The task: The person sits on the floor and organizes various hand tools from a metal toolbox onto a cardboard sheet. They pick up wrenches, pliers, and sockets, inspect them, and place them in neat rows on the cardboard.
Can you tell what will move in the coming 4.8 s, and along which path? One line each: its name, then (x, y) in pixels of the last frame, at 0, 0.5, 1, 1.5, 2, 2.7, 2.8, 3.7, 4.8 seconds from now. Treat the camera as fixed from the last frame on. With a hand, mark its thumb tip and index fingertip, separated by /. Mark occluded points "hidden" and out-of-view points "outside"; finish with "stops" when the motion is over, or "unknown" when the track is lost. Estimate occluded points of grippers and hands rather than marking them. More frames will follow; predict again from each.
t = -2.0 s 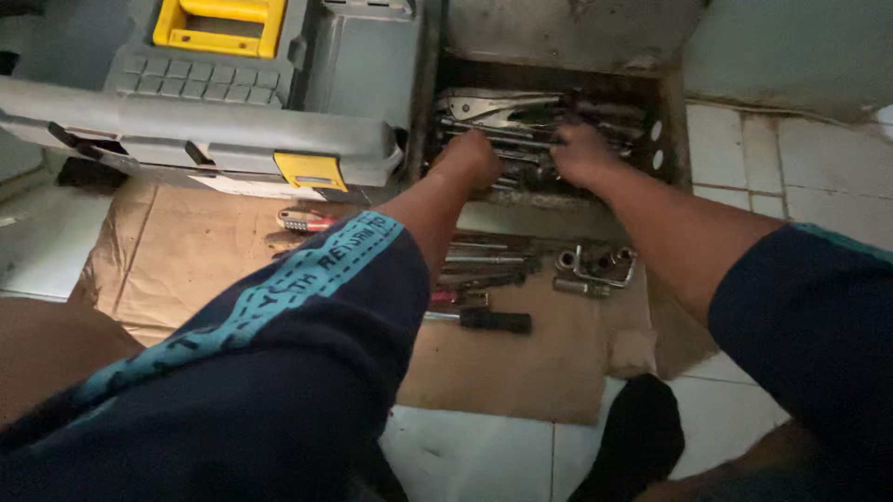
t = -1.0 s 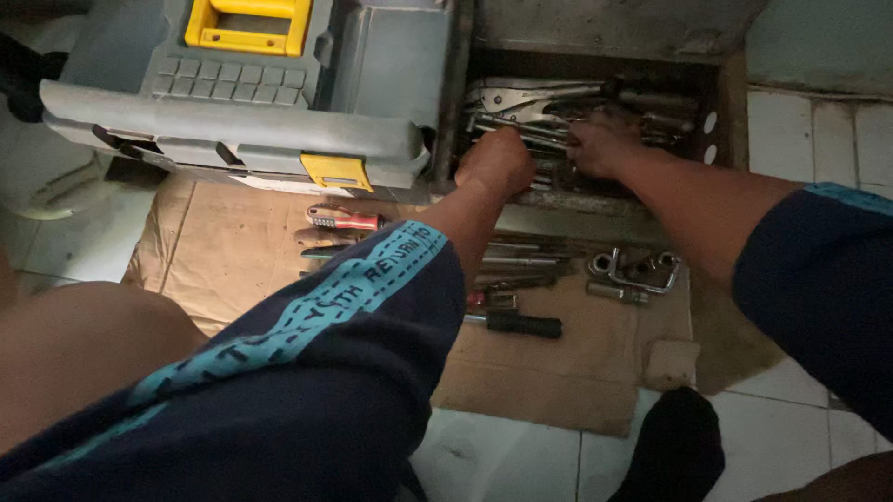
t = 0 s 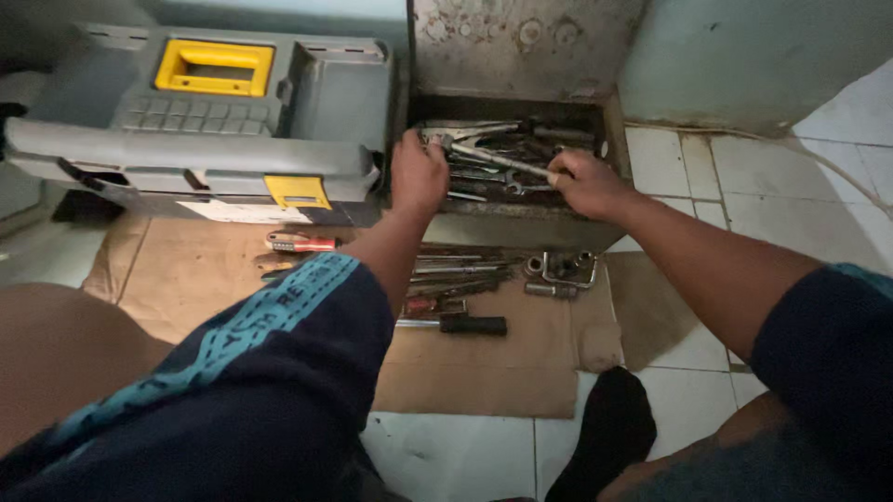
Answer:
chrome sliding socket bar: (500, 160) (467, 247) (408, 338) (405, 352) (408, 356) (428, 351) stops
left hand: (435, 140)/(415, 131) (404, 206)/(388, 208) (336, 303)/(337, 308) (338, 328)/(336, 328) (336, 308)/(325, 313) (452, 172)/(452, 164) (457, 175)/(462, 165) (457, 191)/(459, 188) (423, 167)/(438, 174)
right hand: (550, 179)/(555, 173) (527, 249)/(528, 237) (471, 330)/(467, 317) (469, 357)/(461, 345) (475, 354)/(470, 344) (514, 186)/(514, 179) (522, 184)/(523, 173) (525, 201)/(523, 195) (554, 199)/(548, 197)

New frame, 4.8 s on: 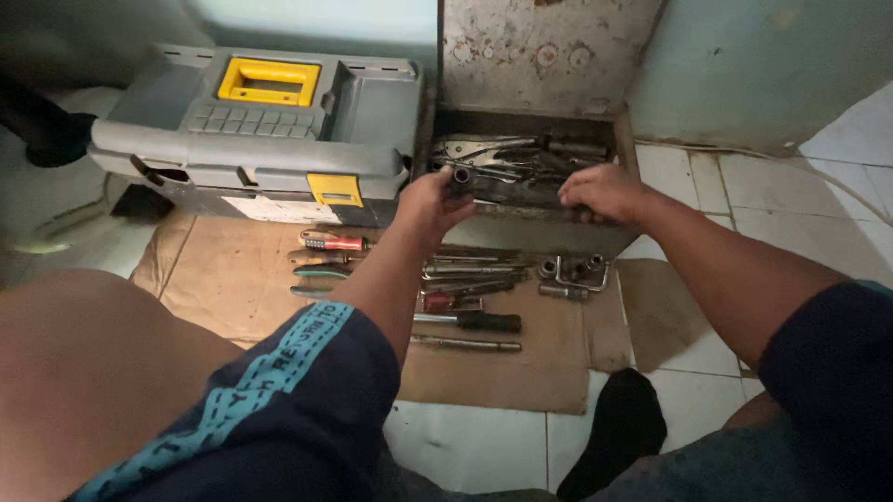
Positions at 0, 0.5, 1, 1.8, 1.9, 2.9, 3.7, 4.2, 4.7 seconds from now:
dark socket wrench with tapered handle: (513, 199) (449, 289) (405, 349) (399, 366) (400, 365) (440, 353) stops
left hand: (446, 166)/(460, 174) (395, 256)/(402, 271) (346, 340)/(358, 335) (346, 342)/(357, 361) (345, 341)/(355, 362) (466, 175)/(466, 173) (473, 180)/(470, 178) stops
right hand: (566, 199)/(560, 198) (499, 303)/(495, 292) (466, 357)/(459, 344) (458, 373)/(453, 369) (463, 373)/(453, 366) (523, 197)/(525, 192) (512, 155)/(508, 136) (507, 173)/(501, 150) (514, 160)/(514, 141)

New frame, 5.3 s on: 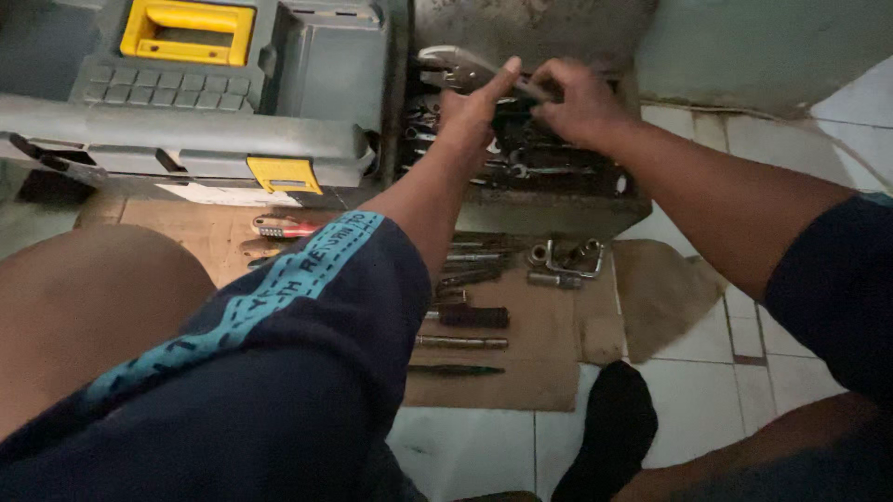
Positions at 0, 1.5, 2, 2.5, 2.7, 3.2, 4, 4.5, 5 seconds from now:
silver locking pliers: (486, 77) (568, 308) (578, 317) (581, 317) (581, 321) stops
darker steel locking pliers: (482, 110) (482, 110) (482, 110) (482, 110) (482, 110) (482, 110) (482, 110) (469, 104) (470, 96)
left hand: (512, 74)/(465, 83) (546, 314)/(547, 311) (555, 329)/(561, 328) (555, 327)/(556, 336) (549, 328)/(550, 339) (533, 211)/(519, 214) (467, 154)/(456, 154) stops
right hand: (534, 111)/(537, 84) (639, 295)/(625, 304) (642, 295)/(632, 305) (636, 294)/(638, 305) (629, 293)/(630, 314) (647, 254)/(658, 259) (526, 129)/(530, 120) (512, 128)/(512, 93) (514, 117)/(513, 94)

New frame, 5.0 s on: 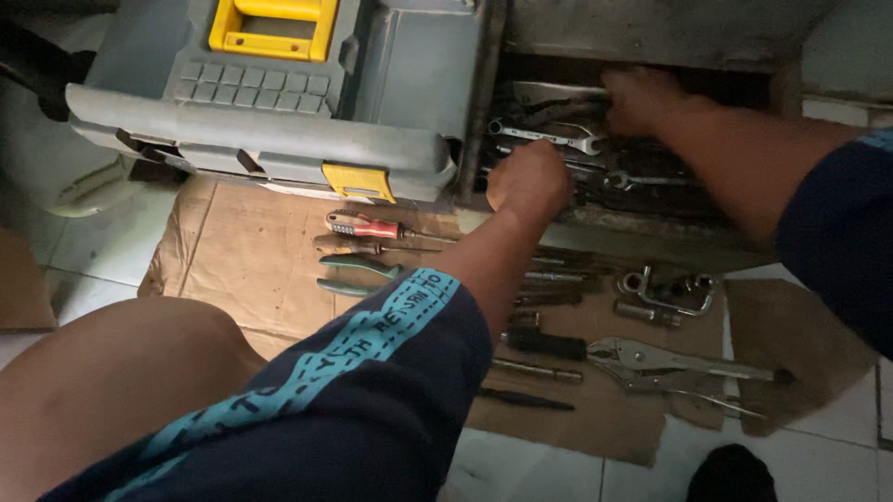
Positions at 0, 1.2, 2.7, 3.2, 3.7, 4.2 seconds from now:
darker steel locking pliers: (564, 98) (612, 183) (658, 342) (662, 337) (653, 343) (666, 359)
left hand: (550, 170)/(546, 168) (534, 142)/(519, 137) (600, 336)/(588, 315) (607, 343)/(587, 310) (579, 338)/(572, 327) (585, 349)/(581, 323)
right hand: (612, 122)/(614, 95) (673, 243)/(671, 200) (727, 363)/(719, 342) (745, 361)/(742, 341) (713, 340)/(710, 323) (706, 367)/(711, 333)

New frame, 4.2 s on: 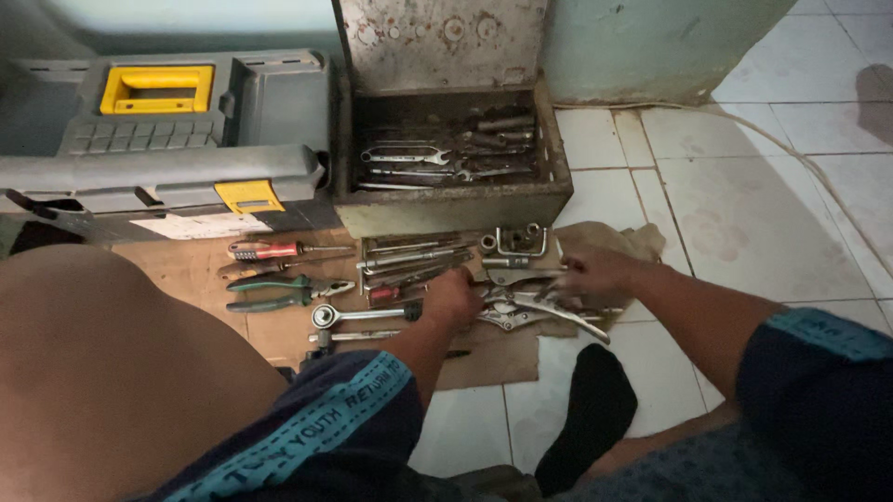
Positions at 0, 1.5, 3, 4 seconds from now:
thin dark metal rod tool: hidden hidden (471, 184) (411, 217)
left hand: (474, 300)/(469, 283) (471, 245)/(465, 243) (420, 177)/(423, 169) (370, 198)/(373, 203)
right hand: (564, 288)/(567, 268) (593, 207)/(596, 205) (506, 187)/(504, 183) (452, 233)/(451, 219)

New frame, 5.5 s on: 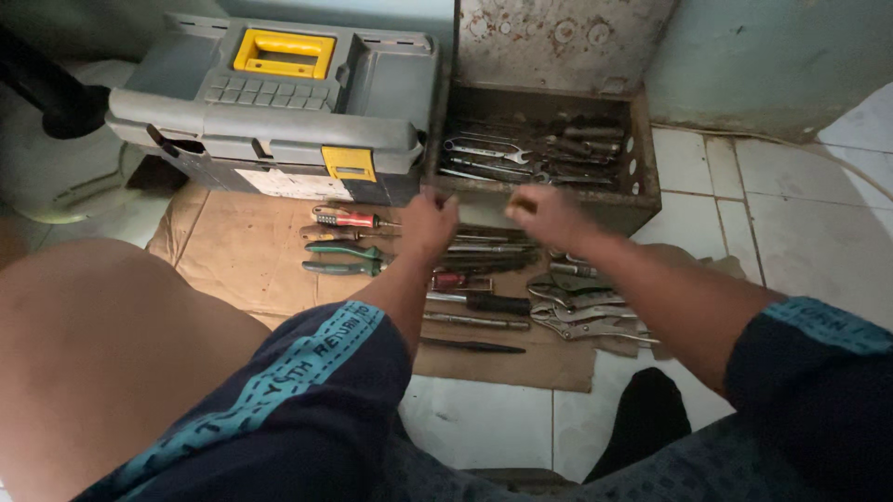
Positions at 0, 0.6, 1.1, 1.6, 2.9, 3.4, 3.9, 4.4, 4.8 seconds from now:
slim steel rod tool: hidden hidden hidden (533, 178) (477, 237) (472, 249) (473, 250) (492, 256) (492, 256)
left hand: (455, 198)/(447, 201) (488, 140)/(483, 136) (493, 148)/(488, 146) (499, 153)/(491, 150) (426, 224)/(429, 227) (424, 246)/(422, 245) (430, 230)/(422, 225) (494, 165)/(482, 165) (512, 163)/(513, 152)
right hand: (513, 214)/(516, 210) (586, 175)/(586, 164) (578, 200)/(566, 195) (572, 189)/(572, 181) (523, 236)/(529, 230) (516, 263)/(520, 257) (504, 245)/(506, 240) (583, 156)/(584, 151) (586, 194)/(577, 182)

